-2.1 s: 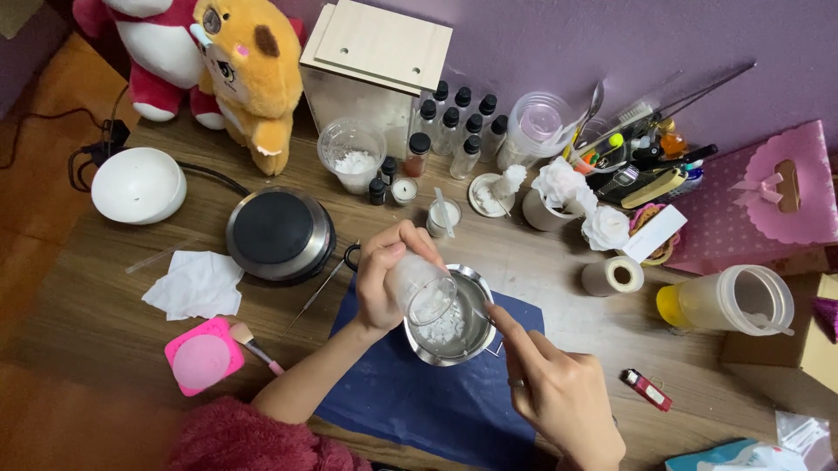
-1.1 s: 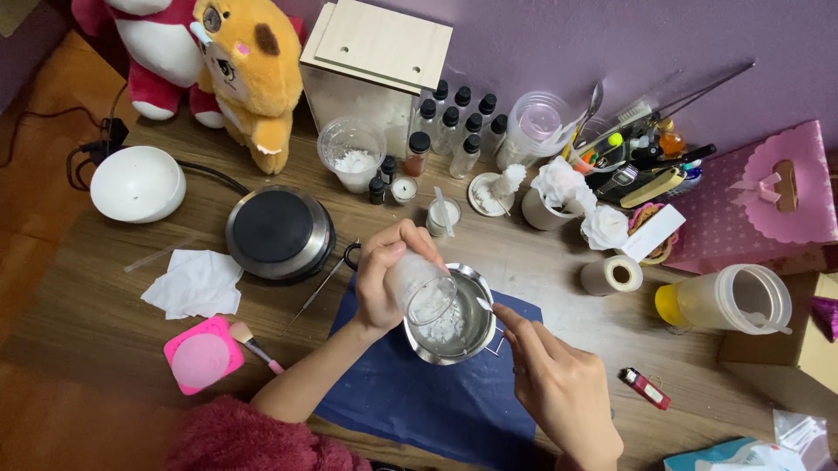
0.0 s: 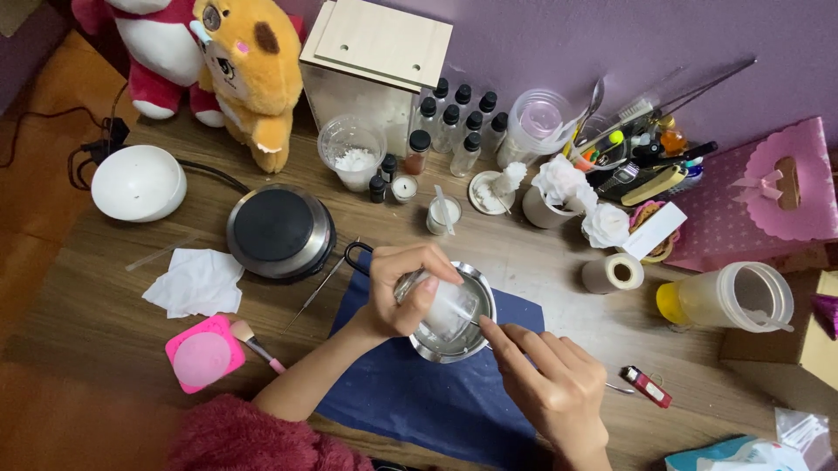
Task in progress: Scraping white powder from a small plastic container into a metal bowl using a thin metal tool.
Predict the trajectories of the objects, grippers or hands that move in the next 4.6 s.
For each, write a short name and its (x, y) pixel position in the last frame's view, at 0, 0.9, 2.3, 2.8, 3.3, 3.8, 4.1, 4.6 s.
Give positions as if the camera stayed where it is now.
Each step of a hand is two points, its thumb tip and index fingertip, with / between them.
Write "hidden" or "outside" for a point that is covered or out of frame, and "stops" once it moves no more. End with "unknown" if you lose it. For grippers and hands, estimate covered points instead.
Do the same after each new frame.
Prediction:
small clear container of white powder: (440, 304) (437, 299) (441, 293) (418, 279) stops
thin metal scraping tool: (477, 323) (488, 321) (471, 319) (515, 314) (626, 391) (621, 395) (481, 321) (584, 360)
left hand: (435, 279)/(456, 286) (431, 278)/(450, 282) (431, 259)/(453, 275) (411, 244)/(432, 260) (418, 247)/(438, 265) stops
right hand: (504, 333)/(484, 324) (500, 323)/(500, 319) (476, 325)/(479, 318) (542, 323)/(523, 317) (543, 350)/(491, 300) (522, 355)/(481, 303) (490, 335)/(480, 306) (498, 338)/(473, 315)

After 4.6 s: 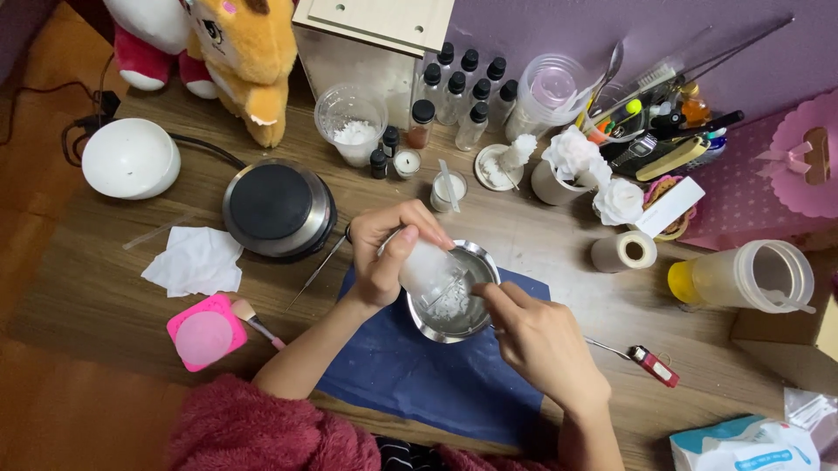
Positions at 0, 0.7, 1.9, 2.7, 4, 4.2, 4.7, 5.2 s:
small clear container of white powder: (424, 266) (412, 267) (427, 271) (434, 243) (435, 276) (435, 276) (443, 259) (459, 276)
thin metal scraping tool: (596, 344) (547, 350) (531, 283) (504, 324) (487, 322) (488, 322) (489, 302) (504, 304)
left hand: (417, 228)/(442, 247) (400, 218)/(416, 237) (414, 224)/(442, 247) (424, 203)/(447, 215) (431, 256)/(449, 251) (431, 256)/(448, 253) (468, 249)/(456, 246) (477, 291)/(463, 275)
right hand: (505, 321)/(479, 297) (468, 317)/(463, 313) (510, 307)/(526, 274) (509, 336)/(499, 314) (552, 337)/(503, 312) (555, 342)/(503, 312) (522, 322)/(499, 294) (516, 318)/(505, 306)

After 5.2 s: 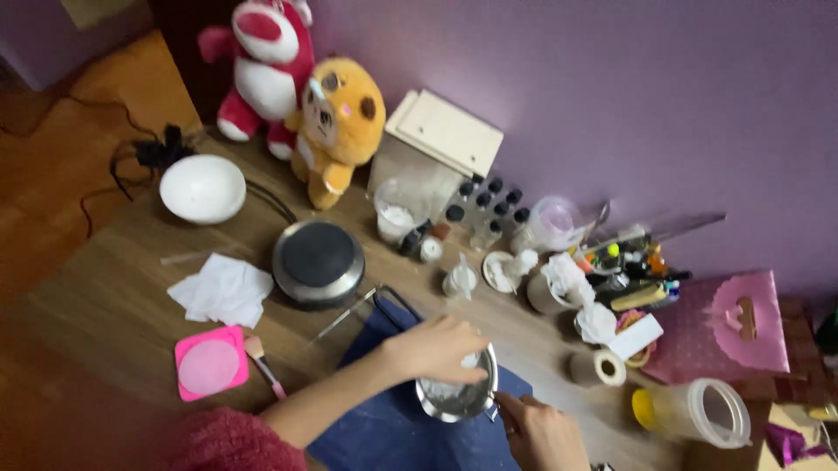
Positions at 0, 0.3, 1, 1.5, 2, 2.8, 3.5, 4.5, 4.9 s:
small clear container of white powder: (467, 357) (466, 358) hidden hidden (470, 352) (456, 296) (489, 326) (479, 336) (483, 333)
thin metal scraping tool: (495, 396) (494, 399) (495, 397) (487, 400) (491, 402) (512, 387) (507, 396) stops
left hand: (483, 373)/(469, 357) (477, 379)/(475, 349) (481, 362)/(472, 349) (486, 365)/(470, 355) (488, 351)/(479, 346) (450, 262)/(467, 276) (483, 331)/(485, 281) (493, 329)/(486, 313) (498, 331)/(489, 315)
right hand: (504, 413)/(495, 399) (505, 413)/(499, 394) (509, 412)/(502, 398) (504, 419)/(495, 399) (523, 432)/(510, 425) (527, 411)/(524, 398) (523, 415)/(522, 399) (521, 421)/(515, 397) (524, 418)/(516, 394)

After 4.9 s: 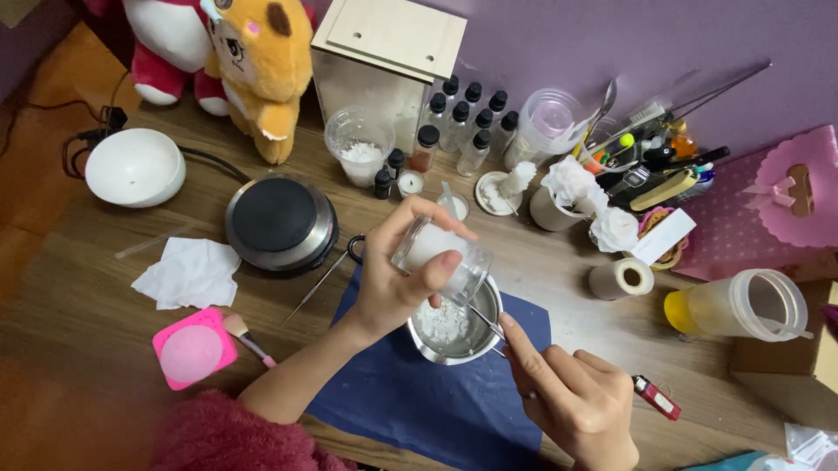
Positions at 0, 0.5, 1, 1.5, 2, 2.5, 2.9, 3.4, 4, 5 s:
small clear container of white powder: (444, 259) (437, 255) (445, 263) (443, 261) (443, 267) (449, 276) (450, 283) (459, 264) (467, 255) (465, 278)
thin metal scraping tool: (494, 327) (496, 328) (495, 333) (497, 333) (492, 337) (489, 343) (487, 329) (497, 291) (497, 292) (509, 330)
left hand: (457, 253)/(452, 236) (447, 243)/(450, 232) (456, 251)/(455, 239) (457, 254)/(451, 237) (451, 259)/(458, 245) (459, 263)/(465, 257) (461, 267)/(465, 267) (476, 280)/(476, 246) (495, 315)/(462, 217) (499, 343)/(493, 271)
right hand: (518, 344)/(504, 321) (520, 346)/(512, 326) (518, 352)/(507, 328) (520, 353)/(509, 329) (515, 354)/(505, 331) (527, 358)/(503, 335) (518, 336)/(494, 317) (523, 318)/(507, 298) (516, 330)/(505, 304) (513, 334)/(502, 335)

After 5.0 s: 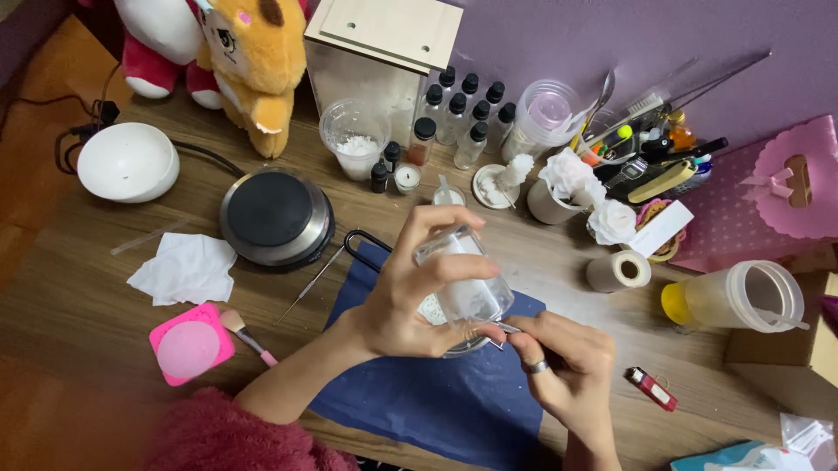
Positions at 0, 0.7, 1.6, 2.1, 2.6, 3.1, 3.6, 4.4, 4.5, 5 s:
small clear container of white powder: (463, 277) (444, 253) (453, 273) (448, 240) (462, 249) (448, 229) (439, 241) (460, 249) (465, 261) (477, 288)
thin metal scraping tool: (508, 328) (506, 320) (490, 302) (510, 305) (518, 286) (516, 284) (538, 314) (544, 324) (530, 330) (520, 347)
left hand: (498, 343)/(491, 271) (499, 332)/(468, 234) (496, 299)/(470, 264) (454, 275)/(464, 220) (477, 288)/(481, 229) (441, 256)/(464, 206) (458, 269)/(459, 205) (488, 317)/(471, 220) (497, 339)/(477, 225) (513, 361)/(493, 261)
right hand: (512, 332)/(501, 334) (518, 331)/(504, 331) (501, 315)/(486, 317) (523, 323)/(514, 300) (540, 304)/(537, 280) (539, 293)/(525, 278) (563, 325)/(544, 320) (583, 343)/(558, 325) (559, 344)/(536, 322) (540, 353)/(524, 328)

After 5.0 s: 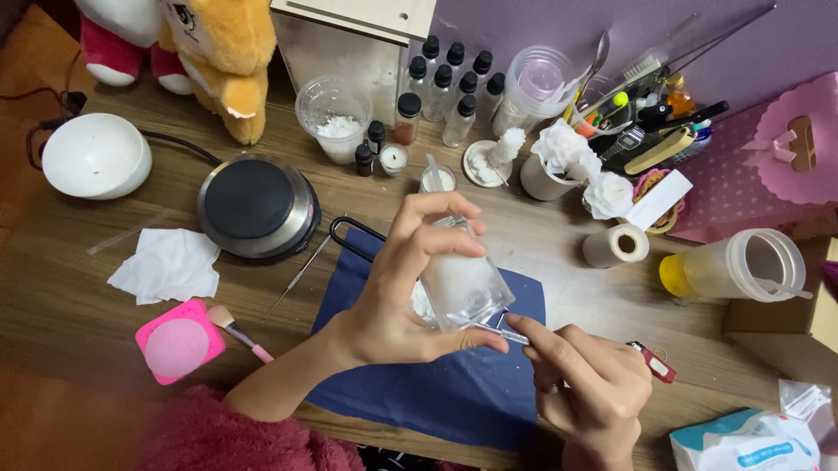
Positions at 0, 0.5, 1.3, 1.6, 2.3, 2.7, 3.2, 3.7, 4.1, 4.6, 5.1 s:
small clear container of white powder: (462, 279) (456, 286) (455, 265) (449, 249) (452, 275) (451, 272) (452, 266) (382, 282) (389, 301) (407, 299) (399, 283)
thin metal scraping tool: (512, 336) (508, 335) (508, 309) (509, 299) (499, 312) (491, 325) (494, 311) (409, 334) (413, 344) (444, 327) (409, 338)
left hand: (504, 355)/(478, 250) (500, 356)/(491, 266) (499, 321)/(492, 258) (499, 296)/(484, 238) (500, 343)/(448, 224) (503, 325)/(436, 231) (495, 323)/(433, 233) (357, 227)/(349, 201) (373, 248)/(357, 248) (400, 245)/(390, 247) (385, 235)/(374, 235)
right hand: (533, 342)/(516, 316) (529, 332)/(510, 322) (558, 322)/(512, 295) (556, 309)/(511, 276) (502, 343)/(477, 329) (499, 330)/(477, 315) (506, 331)/(488, 299) (426, 346)/(396, 354) (423, 352)/(407, 374) (451, 333)/(436, 335) (418, 355)/(423, 381)

